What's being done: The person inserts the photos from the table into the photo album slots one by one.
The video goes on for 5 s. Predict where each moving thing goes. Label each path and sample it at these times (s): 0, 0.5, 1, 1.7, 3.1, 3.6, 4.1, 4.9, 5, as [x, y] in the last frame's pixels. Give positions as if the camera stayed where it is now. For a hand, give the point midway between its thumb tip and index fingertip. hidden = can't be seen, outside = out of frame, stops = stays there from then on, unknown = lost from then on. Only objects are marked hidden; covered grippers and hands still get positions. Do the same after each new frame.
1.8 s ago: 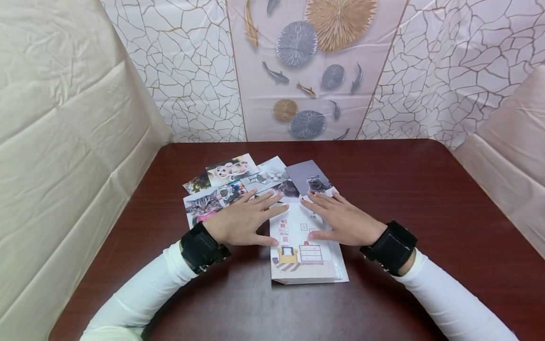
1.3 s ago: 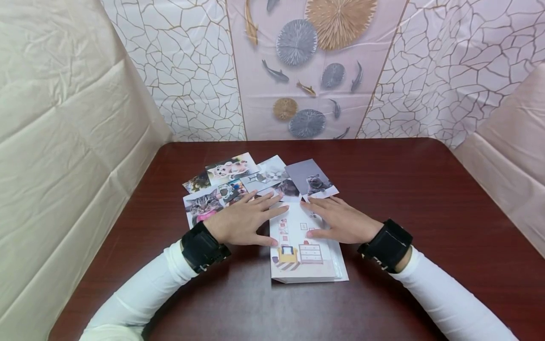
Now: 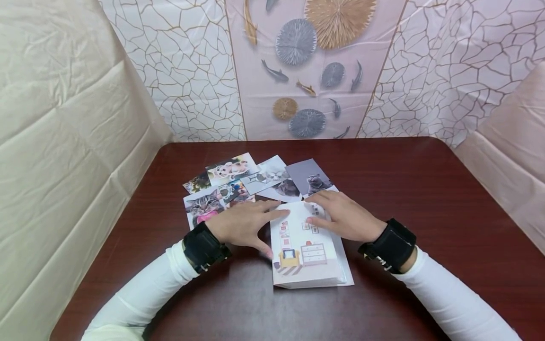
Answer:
white photo album with illustrated cover: [307, 243] [309, 245] [308, 245] [303, 252] [286, 248] [281, 248] stops
left hand: [288, 232] [290, 229] [289, 209] [283, 192] [253, 188] [248, 201] [242, 212] [246, 220] [247, 221]
right hand: [311, 210] [320, 203] [307, 208] [293, 227] [303, 234] [305, 232] stops

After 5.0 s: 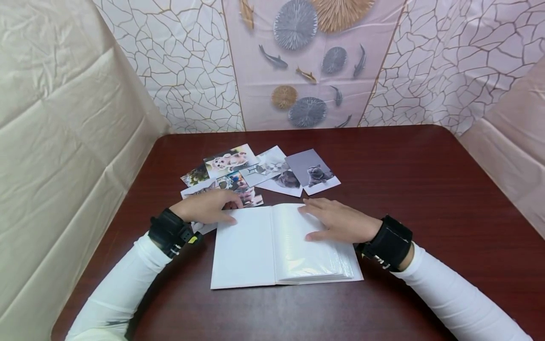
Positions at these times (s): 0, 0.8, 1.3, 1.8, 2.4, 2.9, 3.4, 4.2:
photo of tabby cat with pink heart: [204, 226] [204, 226] [204, 226] [204, 226] [205, 204] [201, 197] [194, 190] [208, 187]
left hand: [246, 215] [230, 194] [211, 189] [202, 195] [204, 189] [200, 178] [195, 171] [206, 167]
right hand: [306, 223] [306, 224] [306, 224] [306, 223] [306, 223] [307, 221] [311, 209] [311, 211]

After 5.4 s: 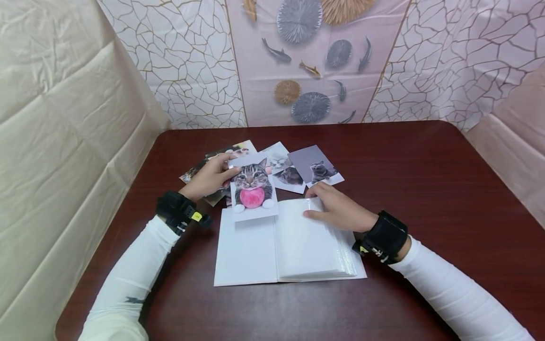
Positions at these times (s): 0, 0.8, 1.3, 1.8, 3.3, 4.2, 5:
photo of tabby cat with pink heart: [251, 189] [270, 180] [276, 174] [280, 172] [279, 168] [284, 171] [289, 168]
left hand: [246, 165] [263, 161] [269, 156] [273, 155] [267, 151] [274, 150] [281, 164]
right hand: [310, 207] [308, 207] [308, 206] [310, 206] [314, 196] [314, 196] [318, 191]

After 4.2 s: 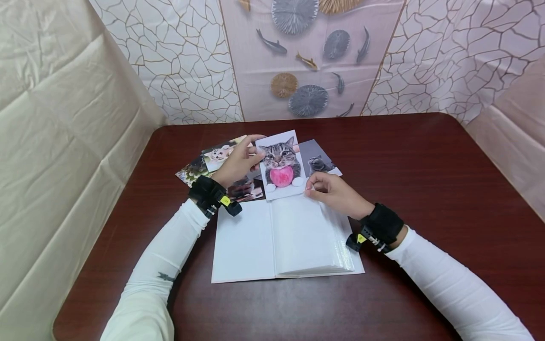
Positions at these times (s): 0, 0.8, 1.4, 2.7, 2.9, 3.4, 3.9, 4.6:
photo of tabby cat with pink heart: [281, 167] [286, 164] [290, 165] [288, 170] [289, 171] [289, 175] [290, 176] [292, 181]
left hand: [271, 146] [278, 160] [278, 165] [277, 157] [278, 157] [277, 160] [277, 161] [280, 164]

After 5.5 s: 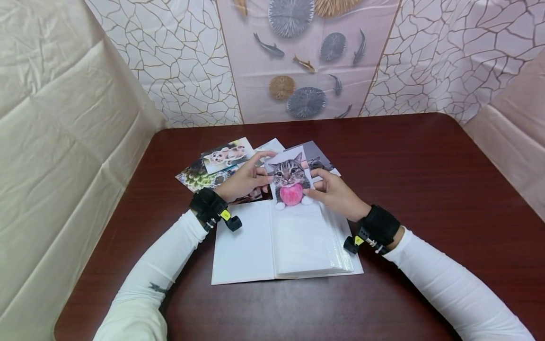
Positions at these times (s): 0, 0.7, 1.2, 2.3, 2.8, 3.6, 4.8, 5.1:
photo of tabby cat with pink heart: [290, 183] [291, 186] [291, 187] [293, 194] [293, 196] [293, 199] [294, 210] [294, 212]
left hand: [280, 166] [282, 168] [282, 168] [284, 173] [284, 174] [284, 177] [287, 184] [287, 186]

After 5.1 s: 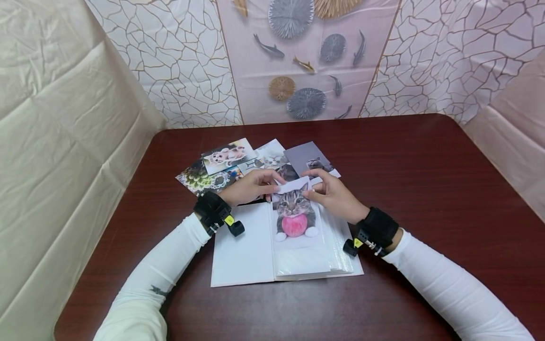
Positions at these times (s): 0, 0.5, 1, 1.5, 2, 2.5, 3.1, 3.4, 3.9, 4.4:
photo of tabby cat with pink heart: [294, 212] [295, 216] [295, 222] [296, 227] [296, 231] [295, 229] [293, 229] [289, 226] [286, 222] [274, 217]
left hand: [287, 186] [288, 188] [289, 190] [290, 191] [290, 195] [296, 195] [296, 194] [294, 192] [288, 189] [277, 187]
right hand: [308, 184] [308, 187] [309, 189] [310, 193] [309, 194] [308, 189] [308, 188] [306, 189] [304, 195] [306, 199]

